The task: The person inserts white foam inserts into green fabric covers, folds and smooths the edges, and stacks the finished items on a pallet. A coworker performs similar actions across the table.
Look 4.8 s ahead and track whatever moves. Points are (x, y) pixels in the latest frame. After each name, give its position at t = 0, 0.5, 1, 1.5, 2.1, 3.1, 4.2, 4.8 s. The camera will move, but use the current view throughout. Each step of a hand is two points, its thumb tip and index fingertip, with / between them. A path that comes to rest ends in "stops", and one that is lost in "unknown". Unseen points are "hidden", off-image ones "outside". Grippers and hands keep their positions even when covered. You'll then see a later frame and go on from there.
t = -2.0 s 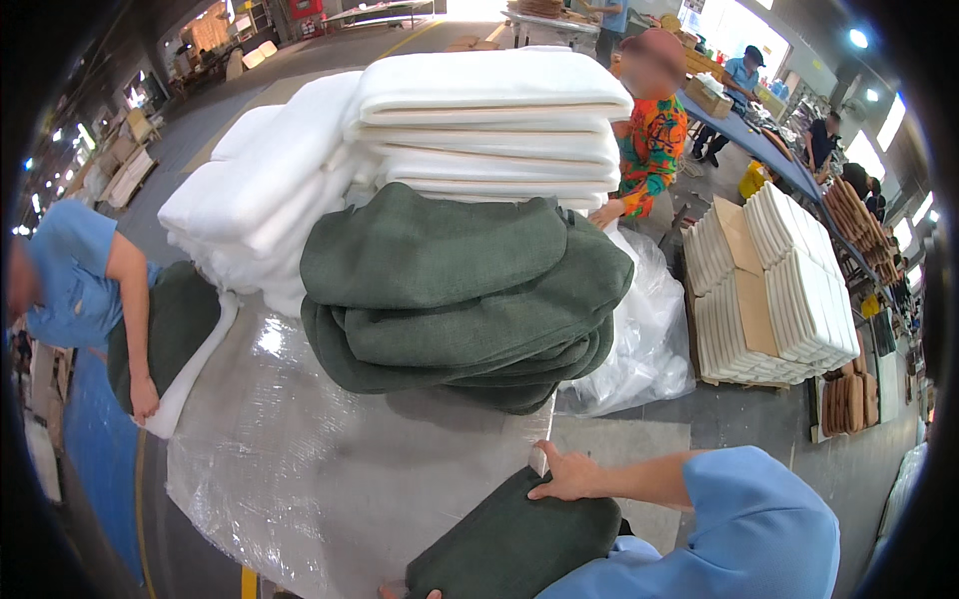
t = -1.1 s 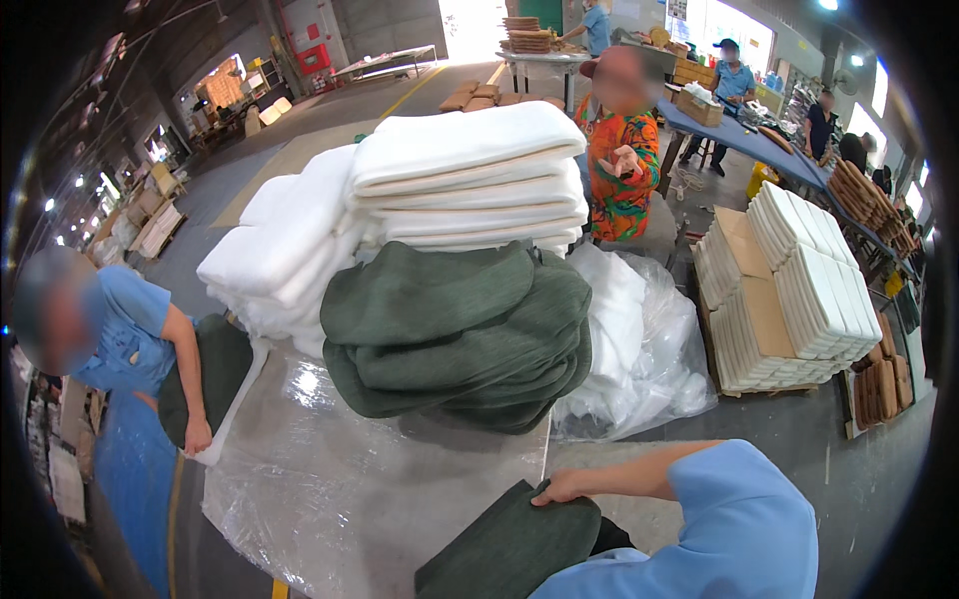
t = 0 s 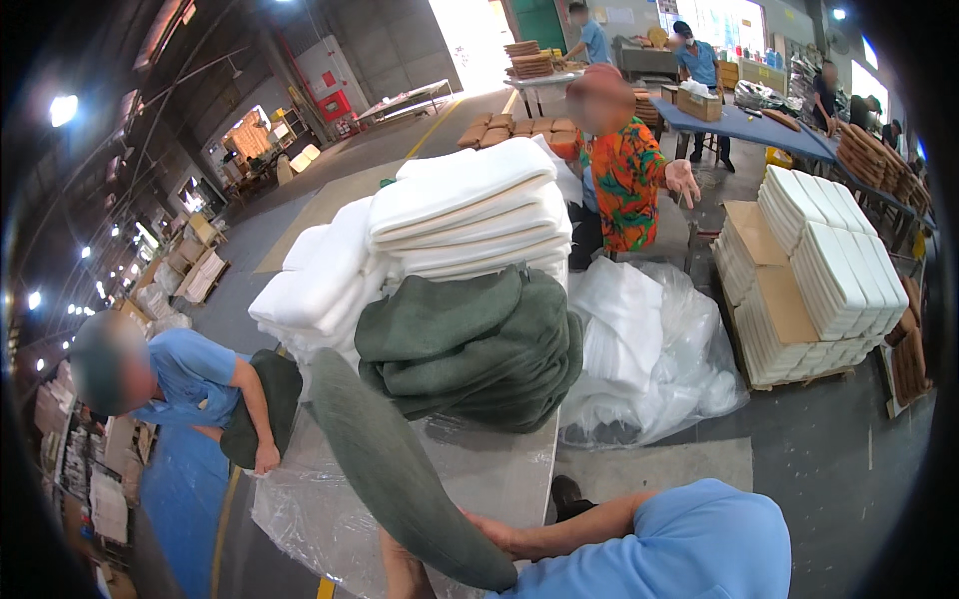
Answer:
green fabric-covered cushion: (402, 472) (480, 468) (499, 534) (518, 540) (507, 548) stops
left hand: (385, 483)/(400, 470) (423, 463)/(441, 465) (467, 512)/(473, 524) (470, 524)/(466, 526) (461, 558)/(451, 557) (444, 543)/(447, 551) (465, 570)/(456, 556) outside/(455, 591)
right hand: (451, 511)/(435, 523) (551, 393)/(512, 409) (550, 486)/(560, 466) (555, 492)/(564, 472) (519, 487)/(517, 476) (503, 467)/(506, 472) (513, 514)/(510, 493) (538, 503)/(537, 482)

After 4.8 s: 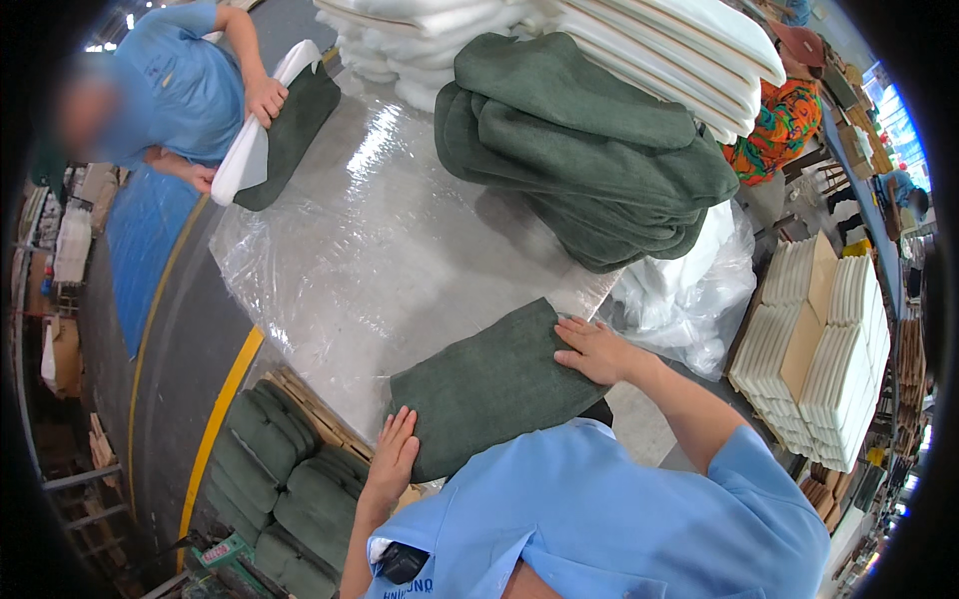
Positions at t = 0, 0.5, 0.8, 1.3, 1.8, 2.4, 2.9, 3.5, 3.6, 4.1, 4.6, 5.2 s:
green fabric-covered cushion: (494, 389) (492, 380) (483, 359) (476, 350) (409, 316) (443, 360) (493, 398) (498, 397) (498, 397) (507, 403) (504, 397) (497, 384)
left hand: (414, 440)/(413, 416) (444, 443)/(433, 417) (470, 408)/(451, 369) (518, 375)/(497, 344) (387, 321)/(353, 291) (317, 418)/(282, 377) (400, 440)/(392, 421) (488, 393)/(480, 369) (478, 390)/(470, 367) (495, 391)/(495, 366) (506, 339)/(500, 328) (453, 353)/(438, 354)
right hand: (556, 355)/(558, 328) (567, 347)/(564, 339) (551, 303)/(555, 305) (552, 281)/(552, 292) (568, 303)/(562, 283) (575, 311)/(578, 267) (571, 367)/(560, 340) (511, 390)/(514, 359) (518, 378)/(520, 352) (541, 317)/(542, 309) (523, 321)/(530, 304) (531, 315)/(528, 307)

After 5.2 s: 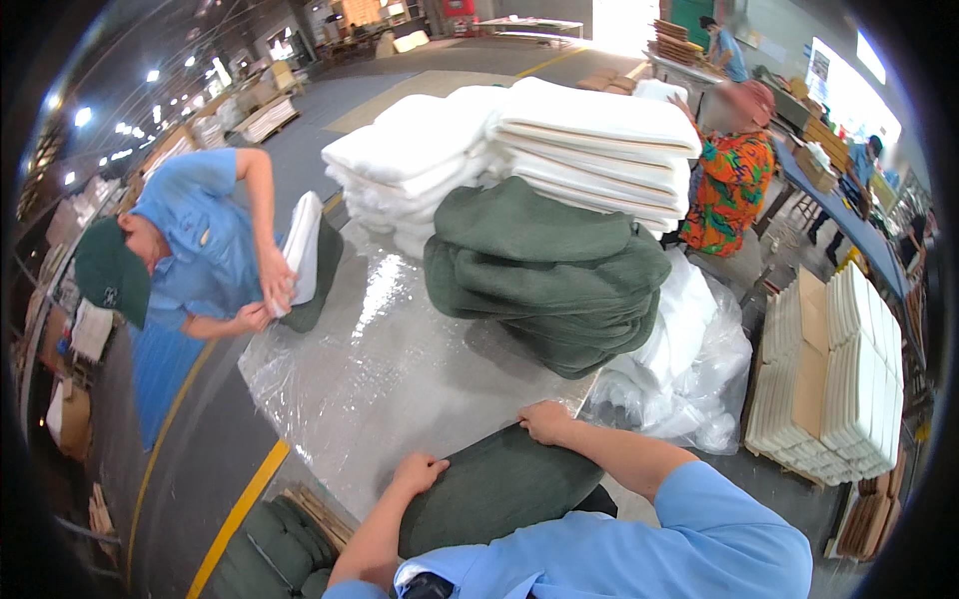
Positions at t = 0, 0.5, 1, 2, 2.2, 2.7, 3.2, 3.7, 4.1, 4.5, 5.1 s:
green fabric-covered cushion: (498, 488) (499, 492) (492, 483) (463, 463) (470, 417) (480, 415) (484, 429) (484, 449) (489, 448) (492, 445) (490, 453)
left hand: (455, 463)/(443, 466) (439, 450)/(430, 452) (479, 501)/(473, 480) (402, 511)/(409, 509) (470, 532)/(473, 525) (399, 425)/(389, 411) (403, 414)/(385, 408) (463, 478)/(434, 452) (478, 454)/(460, 424) (493, 466)/(477, 434) (401, 484)/(390, 479)
right hand: (522, 426)/(519, 419) (508, 420)/(506, 408) (496, 494)/(499, 466) (508, 371)/(520, 347) (472, 350)/(481, 327) (557, 439)/(570, 419) (562, 419)/(578, 402) (497, 412)/(499, 373) (496, 458)/(493, 419) (522, 492)/(504, 466) (547, 370)/(553, 365)

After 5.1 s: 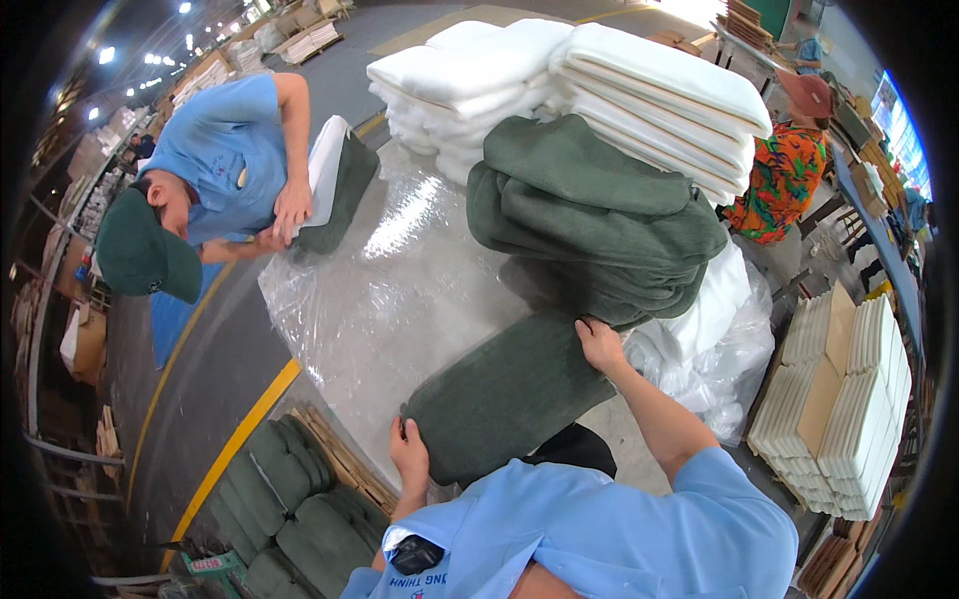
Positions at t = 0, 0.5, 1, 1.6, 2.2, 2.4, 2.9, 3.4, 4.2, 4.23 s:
green fabric-covered cushion: (506, 398) (499, 404) (513, 434) (519, 435) (519, 439) (519, 439) (514, 438) (516, 442) (510, 434) (511, 435)
left hand: (411, 419)/(401, 413) (368, 426)/(392, 424) (397, 457)/(416, 457) (509, 401)/(507, 385) (494, 397)/(481, 409) (492, 396)/(479, 407) (481, 405)/(466, 416) (468, 402)/(456, 412) (467, 438)/(473, 425) (464, 433)/(469, 422)
right hand: (578, 322)/(583, 318) (612, 348)/(590, 360) (610, 382)/(600, 397) (563, 369)/(563, 373) (551, 363)/(548, 371) (550, 361)/(549, 373) (547, 356)/(546, 366) (549, 363)/(547, 374) (512, 429)/(509, 420) (518, 421)/(516, 412)

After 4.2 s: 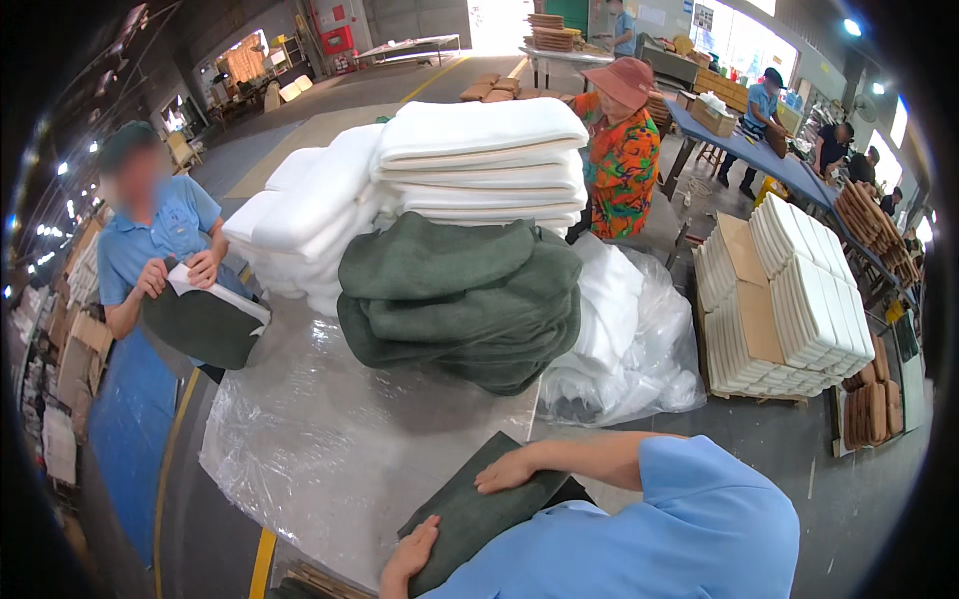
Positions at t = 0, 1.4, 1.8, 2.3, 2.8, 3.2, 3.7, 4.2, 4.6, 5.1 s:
green fabric-covered cushion: (479, 509) (442, 479) (442, 483) (442, 485) (446, 479) (448, 480) (441, 482) (452, 493) stops
left hand: (437, 526)/(438, 515) (416, 501)/(385, 486) (444, 474)/(415, 450) (480, 536)/(463, 510) (465, 533)/(460, 520) (437, 504)/(413, 485) (364, 526)/(364, 530) (353, 559)/(379, 548) (355, 566)/(379, 548) (336, 554)/(342, 532)
right hand: (478, 495)/(474, 487) (450, 443)/(444, 404) (455, 445)/(443, 409) (456, 447)/(444, 411) (455, 506)/(429, 481) (486, 519)/(464, 506) (471, 400)/(476, 379) (529, 390)/(508, 408) (516, 410)/(508, 419) (464, 510)/(442, 486)

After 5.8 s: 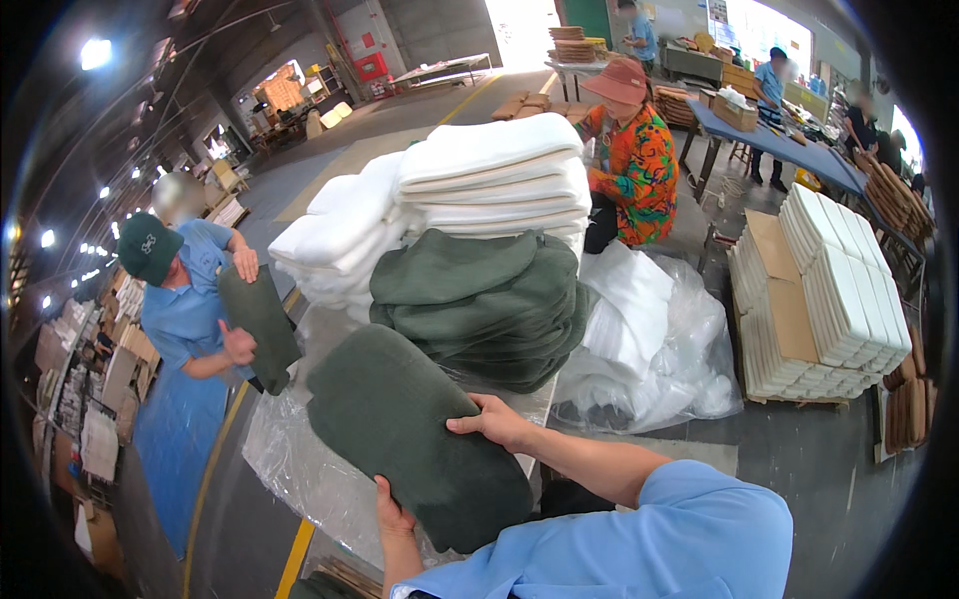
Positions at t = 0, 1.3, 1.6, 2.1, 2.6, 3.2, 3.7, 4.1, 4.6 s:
green fabric-covered cushion: (417, 434) (469, 464) (469, 461) (468, 461) (463, 457) (465, 457) (462, 460) (465, 468) (456, 474)
left hand: (375, 474)/(399, 456) (432, 481)/(449, 489) (433, 482)/(451, 489) (434, 480)/(451, 491) (433, 476)/(454, 486) (429, 474)/(449, 485) (423, 476)/(442, 481) (456, 551)/(469, 549) (454, 544)/(449, 542)
right hand: (445, 424)/(443, 412) (436, 482)/(424, 440) (471, 537)/(450, 498) (456, 456)/(447, 419) (438, 424)/(426, 401) (480, 532)/(454, 495) (476, 526)/(447, 495) (435, 430)/(417, 406) (410, 400)/(423, 376)

